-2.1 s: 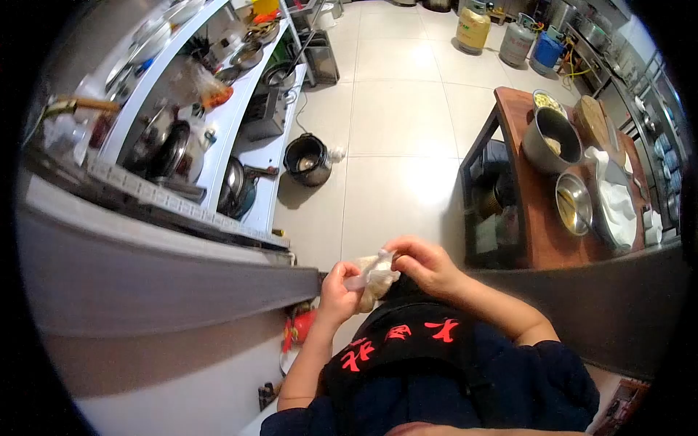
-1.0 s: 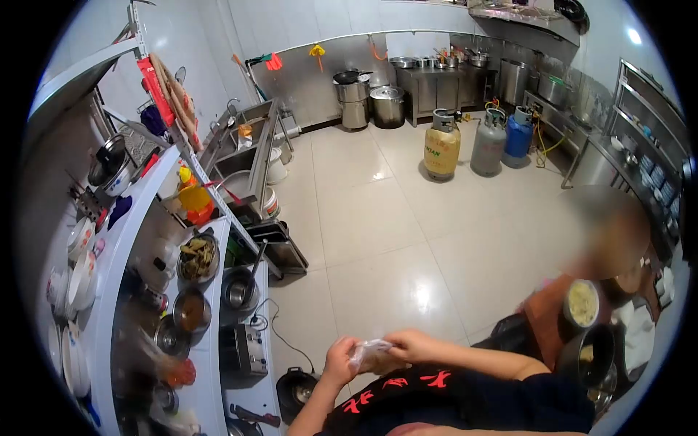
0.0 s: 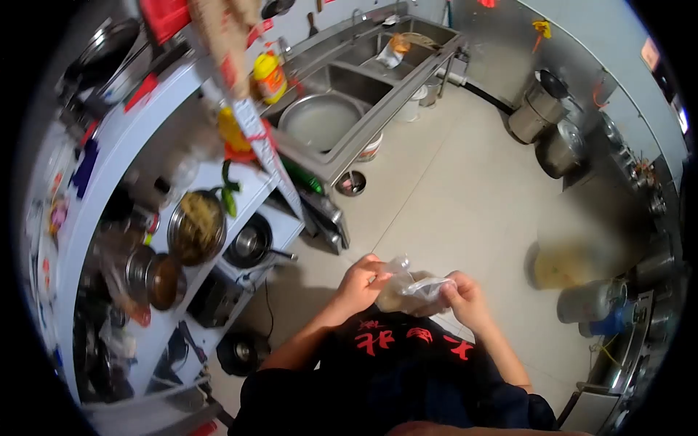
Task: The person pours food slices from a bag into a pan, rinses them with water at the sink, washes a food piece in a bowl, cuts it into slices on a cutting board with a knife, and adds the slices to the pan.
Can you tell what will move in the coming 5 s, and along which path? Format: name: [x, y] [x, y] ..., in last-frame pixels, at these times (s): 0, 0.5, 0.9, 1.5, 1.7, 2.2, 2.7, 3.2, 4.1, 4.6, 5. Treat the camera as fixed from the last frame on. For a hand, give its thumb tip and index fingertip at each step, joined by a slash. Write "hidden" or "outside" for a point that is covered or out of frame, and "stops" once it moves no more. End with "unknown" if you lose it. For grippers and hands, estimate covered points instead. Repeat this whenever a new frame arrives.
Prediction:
clear plastic bag: [411, 291] [467, 191] [480, 120] [515, 86] [528, 88] [539, 81] [549, 84] [551, 79] [552, 78] [549, 78] [531, 79]
black frying pan: [552, 84] [552, 84] [552, 84] [552, 84] [552, 84] [552, 84] [552, 84] [552, 84] [553, 87] [553, 84] [536, 77]
pale food slices: [406, 299] [480, 168] [503, 111] [522, 71] [533, 75] [546, 72] [554, 78] [565, 79] [563, 85] [561, 82] [547, 73]
left hand: [390, 274]/[391, 271] [478, 155]/[490, 151] [480, 92]/[487, 103] [517, 74]/[523, 80] [529, 77]/[534, 83] [542, 71]/[545, 76] [552, 72]/[552, 76] [561, 68]/[559, 70] [562, 67]/[560, 66] [556, 68]/[553, 63] [539, 67]/[536, 65]
right hand: [443, 287]/[440, 290] [473, 166]/[465, 169] [508, 90]/[501, 92] [534, 71]/[532, 70] [546, 77]/[545, 76] [556, 76]/[555, 74] [560, 84]/[560, 84] [580, 97]/[581, 95] [574, 98]/[573, 100] [576, 95]/[575, 97] [567, 87]/[564, 88]

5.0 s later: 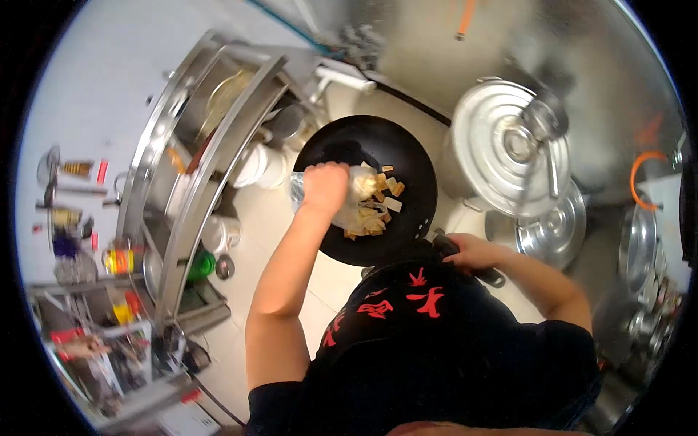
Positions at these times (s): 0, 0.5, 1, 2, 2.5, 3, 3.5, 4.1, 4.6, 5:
clear plastic bag: [347, 196] [225, 286] [155, 306] [147, 356] [135, 344] [125, 333] stops
black frying pan: [365, 190] [238, 254] [191, 288] [155, 282] [149, 284] [145, 282] [145, 278] stops
pale food slices: [374, 203] [226, 265] [175, 300] [140, 305] [134, 302] [132, 295] [135, 283] [134, 287] [133, 283] [133, 280]
chrome faucet lever: hidden hidden hidden hidden hidden [113, 264] [116, 251] [133, 243] stops
left hand: [347, 179]/[341, 168] [180, 264]/[186, 267] [134, 326]/[136, 317] [141, 363]/[142, 361] [112, 353]/[114, 347] [131, 349]/[132, 348] [120, 253]/[114, 249] [129, 251]/[131, 248] [129, 280]/[131, 279] [129, 299]/[129, 298]
right hand: [446, 262]/[443, 254] [281, 297]/[283, 291] [194, 282]/[197, 281] [145, 302]/[146, 299] [139, 311]/[141, 309] [135, 299]/[137, 298] [137, 284]/[140, 283] stops

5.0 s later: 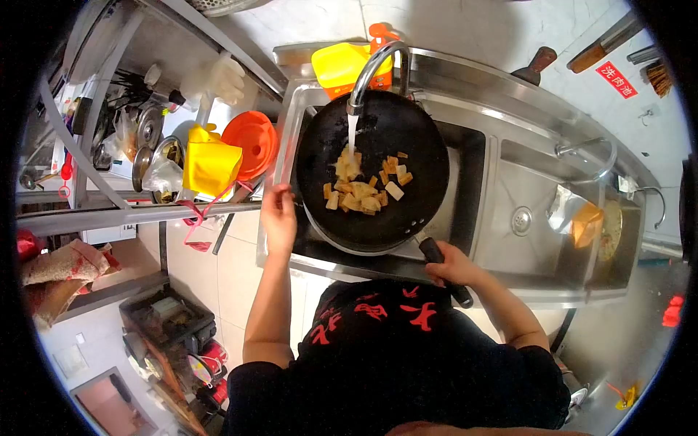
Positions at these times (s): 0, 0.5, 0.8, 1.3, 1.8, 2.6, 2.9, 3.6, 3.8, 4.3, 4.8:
black frying pan: [372, 171] [370, 177] [368, 174] [368, 182] [370, 193] [360, 198] [359, 199] [348, 198] [349, 196] [359, 194] [354, 193]
pale food slices: [364, 185] [373, 179] [373, 168] [366, 180] [368, 193] [359, 200] [357, 199] [346, 199] [344, 198] [340, 195] [350, 190]
left hand: [290, 194]/[289, 187] [364, 188]/[351, 152] [368, 171]/[354, 145] [322, 190]/[314, 175] [306, 221]/[305, 225] [321, 244]/[322, 229] [324, 248]/[326, 236] [314, 253]/[313, 241] [317, 252]/[316, 239] [322, 244]/[324, 232] [320, 242]/[320, 231]
right hand: [428, 268]/[428, 260] [429, 279]/[429, 268] [428, 275]/[428, 267] [426, 275]/[424, 266] [429, 284]/[426, 276] [426, 291]/[425, 283] [431, 269]/[432, 270] [429, 110]/[432, 115] [430, 117]/[431, 111] [346, 197]/[339, 170] [381, 166]/[376, 148]

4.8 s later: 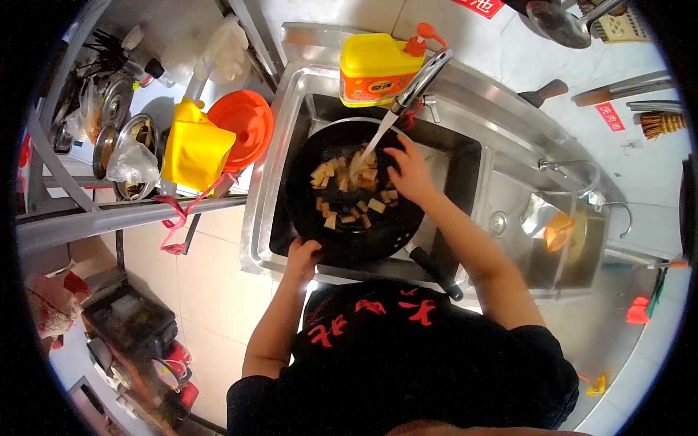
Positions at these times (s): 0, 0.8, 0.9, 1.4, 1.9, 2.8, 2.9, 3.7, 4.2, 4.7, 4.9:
black frying pan: [356, 193] [354, 192] [355, 192] [356, 193] [357, 196] [357, 195] [357, 195] [286, 320] [234, 418] outside outside
pale food slices: [351, 190] [349, 190] [351, 191] [353, 191] [355, 192] [353, 189] [352, 190] [283, 314] [232, 419] outside outside
left hand: [318, 245]/[316, 233] [314, 249]/[311, 237] [315, 246]/[312, 235] [315, 248]/[314, 237] [315, 255]/[313, 241] [317, 252]/[314, 241] [316, 256]/[313, 244] [301, 371]/[297, 360] [270, 435]/[267, 432] outside outside
right hand: [392, 168]/[389, 149] [438, 145]/[443, 139] [441, 141]/[446, 136] [442, 140]/[442, 139] [438, 127]/[433, 131] [441, 116]/[429, 129] [441, 112]/[431, 125] [410, 142]/[399, 134] [240, 334]/[235, 325] [202, 428]/[207, 422] outside

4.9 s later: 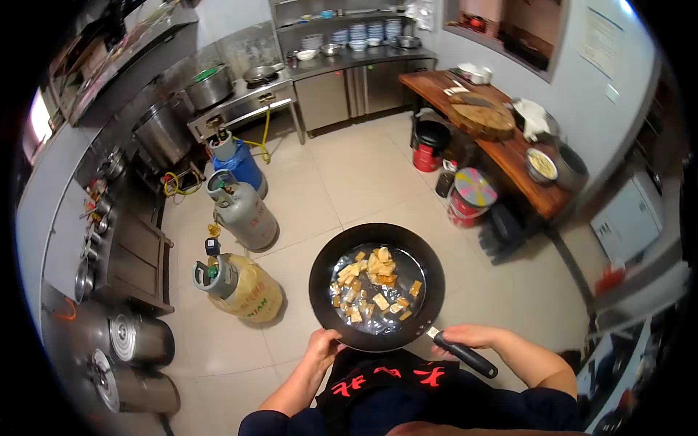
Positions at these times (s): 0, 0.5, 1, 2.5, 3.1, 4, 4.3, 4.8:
black frying pan: [376, 287] [333, 177] [310, 112] [299, 53] [285, 59] [262, 79] stops
pale food slices: [373, 287] [331, 179] [311, 113] [298, 53] [285, 59] [261, 80] [270, 78] [262, 78]
silver wok: [260, 74] [260, 74] [260, 74] [260, 72] [248, 57] [249, 57] [257, 57] [300, 54]
long steel ladle: hidden [264, 75] [264, 75] [267, 69] [251, 55] [243, 55] [253, 51] [288, 43]
left hand: [341, 335]/[344, 328] [304, 201]/[306, 199] [292, 115]/[294, 117] [267, 80]/[267, 81] [243, 66]/[243, 68] [239, 71]/[239, 73] [251, 68]/[249, 70] [282, 66]/[281, 67]
right hand: [444, 336]/[434, 342] [372, 188]/[371, 192] [335, 104]/[336, 106] [296, 56]/[298, 57] [286, 59]/[287, 60] [264, 76]/[264, 77] [271, 74]/[272, 76] [326, 80]/[327, 83]

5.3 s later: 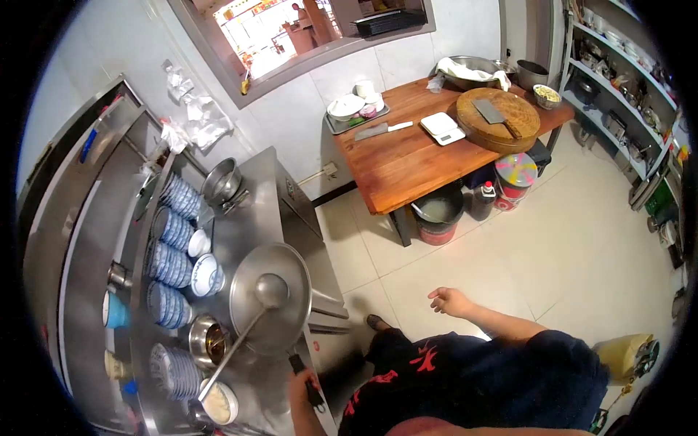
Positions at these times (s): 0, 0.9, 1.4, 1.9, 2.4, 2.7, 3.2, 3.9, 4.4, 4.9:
silver wok: [270, 298] [233, 217] [232, 218] [234, 215] [234, 215] [234, 215] [234, 215] hidden hidden hidden
long steel ladle: [245, 330] [198, 220] [207, 213] [231, 196] [231, 196] [231, 196] hidden hidden hidden hidden
left hand: [310, 372]/[306, 371] [251, 253]/[251, 255] [251, 261]/[240, 254] [298, 243]/[291, 230] [396, 282]/[402, 288] [384, 274]/[386, 278] [424, 231]/[425, 234] [544, 163]/[544, 165] [581, 134]/[581, 136] [570, 118]/[568, 120]
right hand: [438, 301]/[431, 298] [395, 245]/[394, 245] [378, 235]/[378, 232] [472, 275]/[473, 276] [492, 274]/[493, 276] [460, 247]/[460, 247] [502, 302]/[501, 304] [577, 236]/[576, 237] [593, 270]/[593, 272] [597, 129]/[595, 129]

